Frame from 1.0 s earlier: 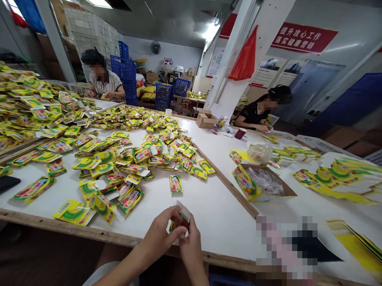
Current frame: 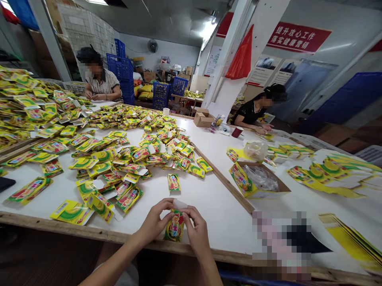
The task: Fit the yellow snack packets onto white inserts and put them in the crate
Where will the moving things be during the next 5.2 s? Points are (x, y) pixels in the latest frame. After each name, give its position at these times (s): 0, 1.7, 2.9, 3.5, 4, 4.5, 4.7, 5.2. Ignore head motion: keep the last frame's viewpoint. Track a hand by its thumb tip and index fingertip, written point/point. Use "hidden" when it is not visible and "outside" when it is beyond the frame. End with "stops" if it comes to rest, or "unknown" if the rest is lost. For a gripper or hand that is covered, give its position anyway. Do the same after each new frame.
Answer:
yellow snack packet: (174, 184) (176, 191) (166, 226) (166, 224) (225, 251) hidden hidden hidden
left hand: (175, 213)/(178, 210) (176, 199)/(177, 189) (170, 209)/(171, 209) (169, 213)/(171, 210) (148, 175)/(151, 172) (149, 164)/(146, 161) (163, 177)/(159, 172) (165, 191)/(164, 178)

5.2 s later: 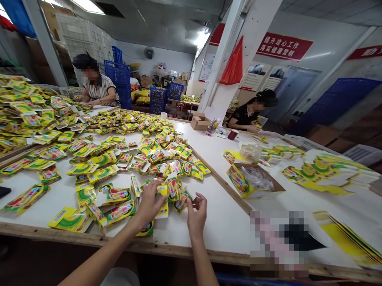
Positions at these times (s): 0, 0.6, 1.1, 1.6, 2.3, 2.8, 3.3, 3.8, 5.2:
yellow snack packet: (182, 200) (184, 230) (183, 231) (183, 230) hidden hidden hidden hidden hidden
yellow snack packet: hidden (178, 200) (178, 200) (178, 200) (180, 202) (188, 217) (183, 228) (182, 231) hidden
yellow snack packet: (162, 200) (161, 200) (161, 200) (161, 200) (161, 200) (161, 200) (161, 200) (161, 200) (170, 210)
left hand: (166, 195)/(165, 182) (183, 222)/(185, 214) (183, 222)/(186, 219) (183, 215)/(186, 216) (178, 203)/(178, 187) (182, 217)/(182, 200) (180, 223)/(184, 213) (182, 218)/(184, 217) (172, 201)/(177, 201)
right hand: (191, 198)/(197, 194) (192, 219)/(191, 218) (189, 222)/(187, 218) (190, 216)/(188, 216) unknown

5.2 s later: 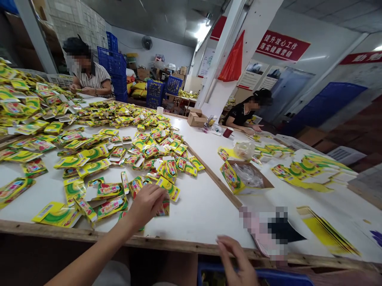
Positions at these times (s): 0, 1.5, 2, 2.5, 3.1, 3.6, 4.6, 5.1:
yellow snack packet: (162, 206) (172, 223) (175, 227) hidden hidden hidden hidden hidden
yellow snack packet: (128, 220) (128, 220) (128, 220) (138, 224) (159, 214) (163, 223) (163, 221) (166, 222)
left hand: (164, 197)/(169, 197) (174, 209)/(175, 209) (167, 218)/(174, 210) (135, 224)/(144, 218) (138, 209)/(134, 200) (162, 219)/(164, 210) (165, 205)/(165, 206) (156, 209)/(165, 206)
right hand: (218, 247)/(217, 242) (178, 209)/(176, 209) (186, 218)/(182, 216) (215, 245)/(213, 246) (166, 215)/(166, 212) (170, 215)/(167, 209) (169, 205)/(168, 208) (177, 214)/(173, 214)

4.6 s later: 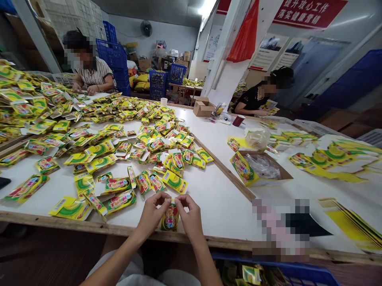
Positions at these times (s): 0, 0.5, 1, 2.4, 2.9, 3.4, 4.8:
yellow snack packet: (143, 183) (143, 183) (143, 181) (170, 219) (182, 223) hidden hidden
yellow snack packet: (156, 183) (156, 183) (156, 183) (156, 183) (156, 183) (162, 198) (168, 220)
left hand: (172, 199)/(172, 200) (163, 203)/(172, 200) (152, 190)/(159, 189) (172, 203)/(174, 204) (166, 203)/(174, 199) (160, 205)/(162, 193) (170, 206)/(172, 205)
right hand: (176, 199)/(175, 201) (185, 208)/(181, 208) unknown

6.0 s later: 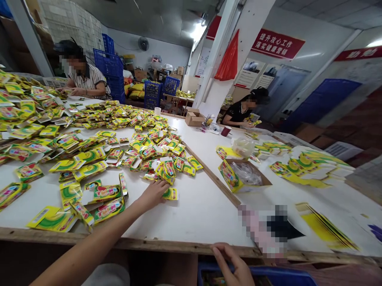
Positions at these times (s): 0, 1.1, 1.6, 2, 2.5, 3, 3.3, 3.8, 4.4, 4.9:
yellow snack packet: (168, 193) (164, 221) (159, 224) (158, 223) (159, 224) hidden hidden hidden hidden hidden
yellow snack packet: (123, 184) (123, 184) (123, 184) (123, 184) (123, 184) (137, 187) (168, 214) (158, 223) stops
left hand: (165, 199)/(171, 189) (163, 217)/(166, 205) (160, 214)/(164, 209) (161, 208)/(162, 206) (152, 210)/(160, 205) (136, 192)/(140, 189) (161, 219)/(169, 211) (160, 218)/(161, 213) (159, 211)/(162, 207) (161, 206)/(162, 207)
right hand: (214, 250)/(213, 252) (173, 216)/(171, 210) (167, 211)/(164, 209) (165, 207)/(164, 207) (170, 212)/(167, 213) (198, 239)/(196, 237) (164, 218)/(167, 205) (169, 217)/(170, 209) (166, 211)/(163, 209) (165, 206)/(164, 208)

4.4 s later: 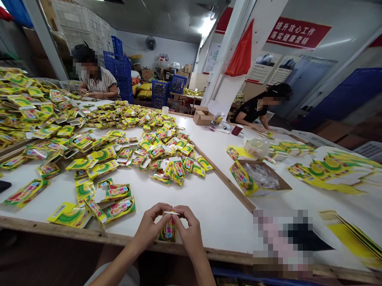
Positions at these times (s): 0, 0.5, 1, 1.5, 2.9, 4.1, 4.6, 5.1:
yellow snack packet: (168, 227) (169, 224) (180, 228) hidden hidden hidden hidden hidden
yellow snack packet: (70, 215) (70, 215) (70, 215) (87, 217) (130, 216) stops
yellow snack packet: (96, 211) (96, 211) (96, 211) (110, 210) (140, 190) stops
yellow snack packet: (119, 209) (119, 209) (119, 209) (119, 209) (180, 236) (175, 225) (196, 231) hidden
yellow snack packet: (118, 191) (118, 191) (118, 191) (118, 191) (118, 191) (118, 191) (118, 191) (167, 209)
yellow snack packet: (85, 191) (85, 191) (85, 191) (100, 188) (92, 199) stops
left hand: (169, 212)/(172, 209) (171, 208)/(172, 208) (155, 225)/(160, 212) (106, 189)/(105, 185) (176, 220)/(178, 211) (175, 210)/(177, 212) (164, 212)/(173, 204) (163, 213)/(175, 206)
right hand: (176, 213)/(173, 210) (175, 208)/(174, 209) (191, 219)/(187, 219) unknown

